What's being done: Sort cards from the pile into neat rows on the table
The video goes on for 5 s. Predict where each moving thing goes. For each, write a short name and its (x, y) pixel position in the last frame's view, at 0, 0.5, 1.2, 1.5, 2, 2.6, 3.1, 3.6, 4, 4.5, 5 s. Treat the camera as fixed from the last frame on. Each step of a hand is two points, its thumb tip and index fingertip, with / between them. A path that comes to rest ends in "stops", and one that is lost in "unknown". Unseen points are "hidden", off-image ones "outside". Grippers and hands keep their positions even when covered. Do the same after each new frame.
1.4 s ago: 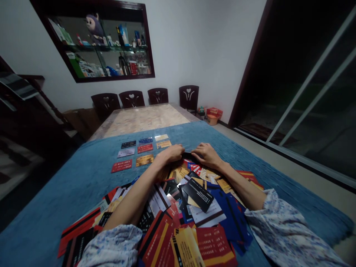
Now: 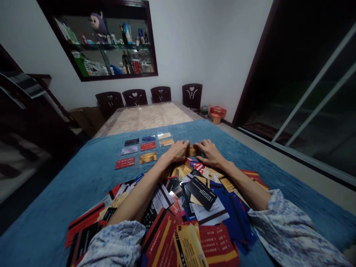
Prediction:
shiny gold card: (192, 151) (191, 148) (175, 151) (160, 151) (146, 156) (145, 159) (148, 157) (153, 159) stops
left hand: (184, 155)/(188, 148) (185, 153)/(187, 147) (169, 156)/(168, 152) (156, 158)/(156, 155) (143, 162)/(144, 161) (139, 164)/(141, 164) (139, 165)/(141, 164) (151, 159)/(152, 154) (177, 160)/(179, 154) (221, 179)/(223, 174) (222, 177)/(221, 175)
right hand: (197, 156)/(193, 146) (196, 153)/(194, 143) (181, 155)/(180, 147) (170, 156)/(169, 149) (158, 160)/(156, 153) (155, 162)/(155, 157) (155, 161)/(154, 157) (168, 153)/(165, 147) (195, 149)/(192, 145) (217, 154)/(214, 152) (217, 156)/(214, 154)

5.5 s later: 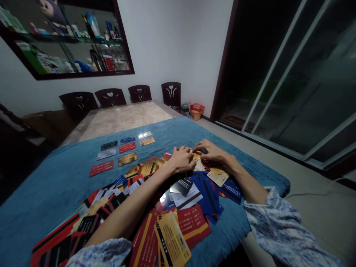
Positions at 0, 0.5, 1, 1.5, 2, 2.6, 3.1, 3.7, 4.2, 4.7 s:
yellow card with black stripe: (197, 154) (195, 152) (190, 149) (189, 147) (189, 145) (190, 145) (189, 150) (187, 146) (182, 145) (167, 144)
left hand: (194, 162)/(191, 162) (189, 156)/(189, 160) (180, 151)/(187, 146) (179, 149)/(184, 148) (179, 148)/(184, 147) (175, 149)/(181, 140) (182, 152)/(187, 145) (176, 148)/(181, 142) (175, 152)/(177, 144) (161, 151)/(163, 145)
right hand: (200, 157)/(192, 154) (201, 155)/(193, 153) (198, 150)/(196, 152) (197, 150)/(197, 152) (192, 148)/(192, 149) (195, 142)/(191, 142) (192, 146)/(189, 145) (192, 151)/(188, 141) (188, 150)/(185, 140) (174, 148)/(171, 142)

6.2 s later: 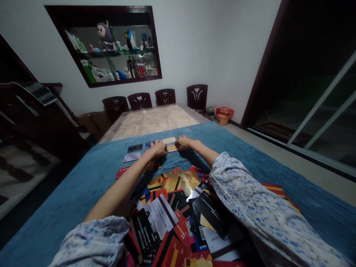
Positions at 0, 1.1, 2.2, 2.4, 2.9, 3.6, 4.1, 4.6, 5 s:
pale cream card: hidden hidden hidden hidden hidden (211, 174) (208, 174) (204, 167) (208, 160)
left hand: (166, 154)/(165, 151) (165, 153)/(166, 149) (211, 173)/(211, 165) (221, 185)/(213, 174) (236, 190)/(219, 168) (202, 169)/(210, 171) (197, 172)/(207, 171) (196, 171)/(204, 168) (195, 162)/(200, 162)
right hand: (179, 151)/(177, 149) (188, 150)/(182, 146) (218, 165)/(212, 164) (218, 166)/(213, 165) (221, 165)/(216, 165) (216, 169)/(211, 169) (212, 181)/(209, 174) (211, 171)/(207, 172) (218, 161)/(210, 156)

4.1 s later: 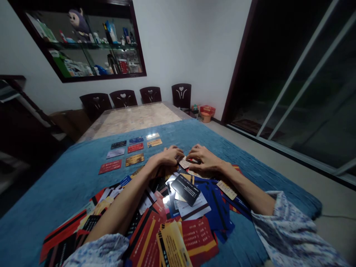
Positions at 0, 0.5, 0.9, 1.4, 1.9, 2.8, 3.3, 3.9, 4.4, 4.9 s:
pale cream card: (186, 162) (182, 157) (185, 151) (184, 151) (184, 153) (184, 149) (176, 146) (162, 139) (153, 135) (152, 134)
left hand: (176, 162)/(185, 161) (176, 161)/(183, 158) (175, 153)/(180, 154) (178, 155)/(182, 151) (177, 153)/(181, 149) (179, 155)/(179, 147) (170, 153)/(171, 147) (159, 147)/(157, 145) (151, 142)/(148, 141) (150, 141)/(148, 141)
right hand: (188, 167)/(186, 163) (187, 160)/(185, 161) (193, 151)/(187, 148) (195, 152)/(186, 148) (193, 154)/(185, 147) (190, 154)/(186, 146) (182, 151)/(181, 145) (170, 144)/(170, 141) (160, 139)/(161, 137) (159, 138)/(158, 137)

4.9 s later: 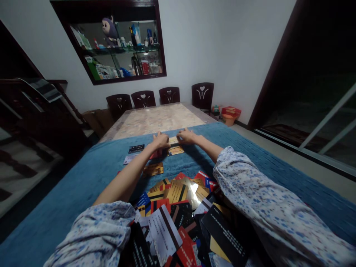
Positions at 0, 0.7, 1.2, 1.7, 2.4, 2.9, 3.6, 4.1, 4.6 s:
yellow card with black stripe: hidden hidden hidden hidden (256, 179) (256, 179) (257, 179) (251, 174) (247, 167)
right hand: (180, 143)/(178, 142) (180, 143)/(178, 142) (180, 142)/(178, 143) (183, 142)/(179, 139) (218, 151)/(212, 146) (248, 169)/(243, 163) (251, 187)/(244, 174) (253, 177)/(247, 175) (255, 170)/(246, 167)

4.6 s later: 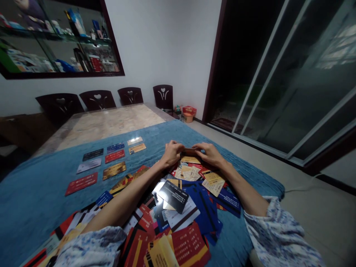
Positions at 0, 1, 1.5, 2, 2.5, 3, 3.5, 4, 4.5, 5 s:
yellow card with black stripe: (189, 151) (188, 150) (187, 149) (188, 148) (183, 150) (168, 151) (148, 151) (136, 148) stops
left hand: (181, 151)/(185, 152) (180, 154)/(183, 147) (178, 152)/(182, 146) (181, 153)/(183, 144) (178, 155)/(178, 148) (163, 158)/(162, 154) (142, 159)/(144, 154) (132, 157)/(132, 154) stops
right hand: (196, 152)/(192, 152) (197, 154)/(189, 146) (195, 152)/(189, 143) (193, 153)/(190, 143) (190, 154)/(186, 146) (178, 154)/(172, 148) (159, 152)/(155, 150) (147, 150)/(144, 148) (146, 150)/(144, 149) (144, 150)/(144, 148)

